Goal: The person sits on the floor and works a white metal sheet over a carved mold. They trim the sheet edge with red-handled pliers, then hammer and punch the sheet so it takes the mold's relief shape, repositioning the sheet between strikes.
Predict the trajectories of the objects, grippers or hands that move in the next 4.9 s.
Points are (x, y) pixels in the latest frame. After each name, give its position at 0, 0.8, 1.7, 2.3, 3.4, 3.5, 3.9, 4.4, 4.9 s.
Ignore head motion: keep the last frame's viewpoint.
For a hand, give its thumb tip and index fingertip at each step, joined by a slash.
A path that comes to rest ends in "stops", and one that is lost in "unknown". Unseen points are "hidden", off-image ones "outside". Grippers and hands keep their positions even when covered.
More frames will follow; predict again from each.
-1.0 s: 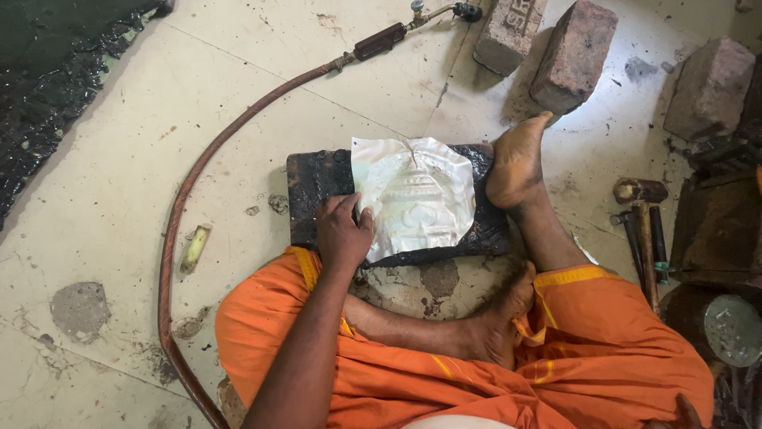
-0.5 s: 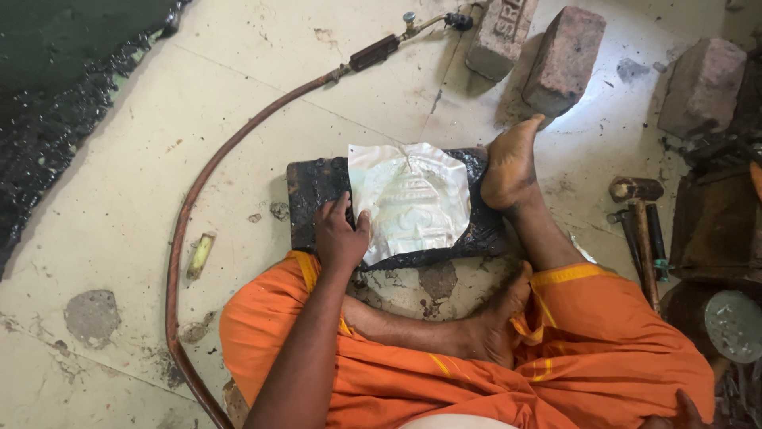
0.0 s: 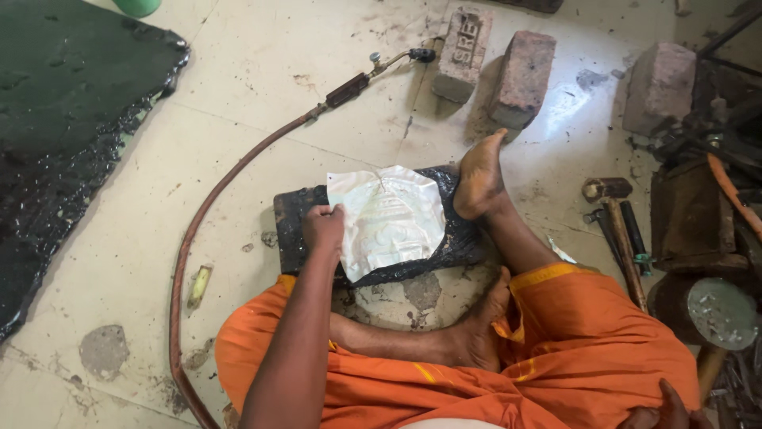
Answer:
embossed white metal sheet: (386, 220) (410, 255) (485, 338) (457, 341) (409, 286) (413, 285) (495, 245) (683, 192) (667, 186)
left hand: (345, 203)/(335, 206) (331, 234)/(365, 217) (408, 272)/(412, 257) (391, 282)/(397, 263) (342, 298)/(351, 285) (346, 305)/(351, 289) (384, 331)/(394, 308) (382, 329)/(386, 311) (383, 331)/(386, 314)
right hand: (510, 123)/(479, 133) (616, 345)/(636, 322) (618, 360)/(590, 320) (546, 313)/(526, 304) (507, 319)/(489, 325) (492, 328)/(481, 332) (570, 301)/(559, 283) (634, 274)/(662, 267) (619, 279)/(648, 276)

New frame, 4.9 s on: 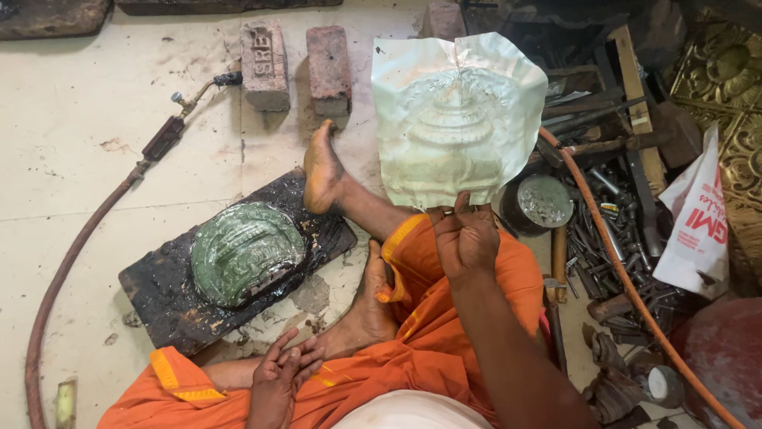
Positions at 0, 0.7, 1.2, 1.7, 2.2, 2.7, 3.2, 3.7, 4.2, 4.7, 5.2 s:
embossed white metal sheet: (455, 120) (442, 121) (486, 135) (434, 157) (337, 163) (226, 195) (253, 249) (242, 248) stops
left hand: (296, 350)/(297, 333) (299, 349)/(302, 330) (313, 344)/(314, 327) (329, 343)/(332, 320) (332, 338)/(338, 316) (330, 334)/(339, 311) (332, 337)/(343, 315) (321, 336)/(331, 308) (318, 332)/(330, 310) (309, 330)/(320, 304) (334, 342)/(337, 323)
right hand: (457, 210)/(475, 198) (452, 204)/(465, 179) (531, 193)/(535, 174) (485, 188)/(478, 172) (385, 175)/(375, 163) (262, 210)/(263, 214) (288, 287)/(295, 281) (267, 287)/(261, 263) (244, 301)/(243, 264) (342, 316)/(336, 281) (375, 344)/(364, 318)

